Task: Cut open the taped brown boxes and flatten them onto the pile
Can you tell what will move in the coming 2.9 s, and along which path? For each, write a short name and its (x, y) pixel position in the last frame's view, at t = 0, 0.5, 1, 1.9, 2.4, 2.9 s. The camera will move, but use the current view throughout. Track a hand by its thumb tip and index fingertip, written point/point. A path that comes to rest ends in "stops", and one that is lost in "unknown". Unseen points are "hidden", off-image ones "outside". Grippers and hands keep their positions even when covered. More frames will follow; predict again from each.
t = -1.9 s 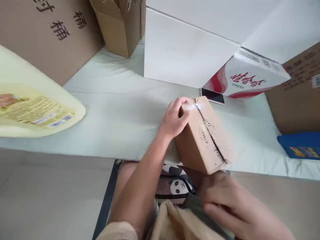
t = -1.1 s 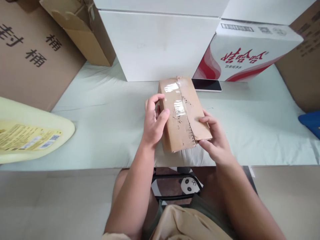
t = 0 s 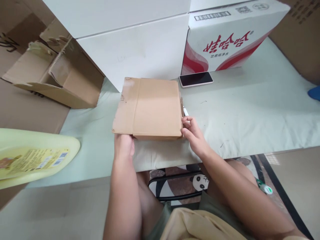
small taped brown cardboard box: (150, 109) (154, 110) (155, 107) (159, 108) (159, 140) (148, 118)
left hand: (130, 120)/(131, 117) (122, 118)/(130, 111) (123, 121)/(128, 112) (116, 127)/(117, 139) (132, 128)/(143, 129) (96, 121)/(110, 113)
right hand: (181, 128)/(182, 124) (175, 135)/(187, 118) (176, 133)/(189, 114) (195, 120)/(193, 114) (200, 124)/(198, 122) (204, 111)/(209, 105)

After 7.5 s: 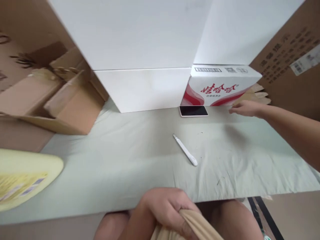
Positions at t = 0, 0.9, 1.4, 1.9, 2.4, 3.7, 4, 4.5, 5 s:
small taped brown cardboard box: (61, 103) (64, 115) (131, 145) (129, 144) (149, 152) (159, 145) (161, 144) (134, 117) (162, 147)
right hand: (228, 110)/(230, 114) (65, 140)/(64, 134) (150, 167)/(157, 176) (162, 161)/(171, 165) (201, 151)/(204, 155) (190, 144)/(185, 146) (193, 143)/(184, 145) (183, 149)/(166, 136) (189, 147)/(177, 150)

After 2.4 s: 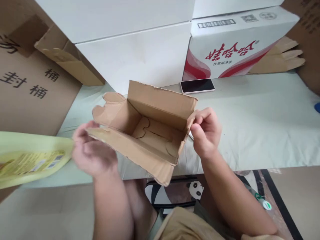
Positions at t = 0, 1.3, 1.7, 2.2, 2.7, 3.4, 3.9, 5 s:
small taped brown cardboard box: (146, 130) (158, 124) (160, 123) (128, 97) (160, 126) (157, 137) (160, 136) (168, 137)
white utility knife: (191, 137) (191, 137) (191, 137) (191, 137) (191, 137) (191, 137) (188, 98) (168, 129)
left hand: (87, 133)/(102, 121) (129, 119)/(128, 108) (127, 119)/(131, 112) (104, 118)/(113, 118) (146, 137)/(144, 139) (131, 125)/(125, 112) (133, 124)/(127, 112) (139, 128)/(137, 115)
right hand: (192, 123)/(198, 129) (187, 119)/(181, 122) (190, 118)/(181, 121) (175, 124)/(160, 113) (181, 120)/(170, 125) (182, 120)/(185, 118) (192, 105)/(193, 94) (160, 133)/(157, 123)

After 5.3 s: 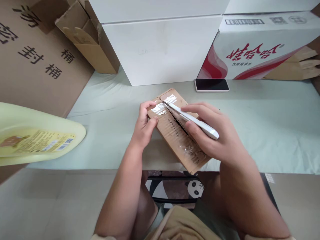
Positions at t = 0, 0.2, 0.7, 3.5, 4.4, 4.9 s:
small taped brown cardboard box: (180, 131) (180, 131) (182, 131) (174, 104) (171, 106) (164, 127)
white utility knife: (193, 119) (191, 120) (209, 124) hidden hidden hidden
left hand: (157, 117)/(155, 106) (157, 118)/(155, 107) (158, 117)/(152, 103) (148, 113)/(150, 104) (134, 117)/(141, 125) unknown
right hand: (187, 122)/(179, 114) (185, 122)/(179, 116) (199, 122)/(193, 125) (183, 130)/(191, 120) (208, 109)/(206, 115) (215, 109)/(204, 109)

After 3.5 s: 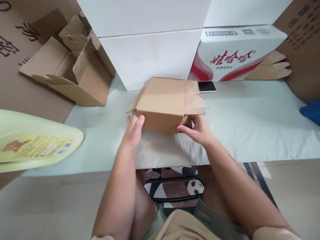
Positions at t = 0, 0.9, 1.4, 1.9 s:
small taped brown cardboard box: (166, 105) (169, 105) (162, 124) (154, 114)
left hand: (143, 113)/(145, 106) (130, 117)/(137, 125) unknown
right hand: (175, 127)/(182, 118) (195, 107)/(196, 113) (200, 106)/(193, 107) (196, 105)/(196, 108)

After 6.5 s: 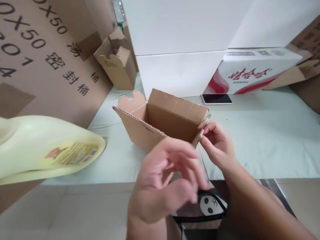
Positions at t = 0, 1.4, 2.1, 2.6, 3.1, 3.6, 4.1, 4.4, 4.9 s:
small taped brown cardboard box: hidden (205, 129) (205, 130) (189, 122) (196, 106) (208, 119) (184, 135) (190, 148) (200, 147)

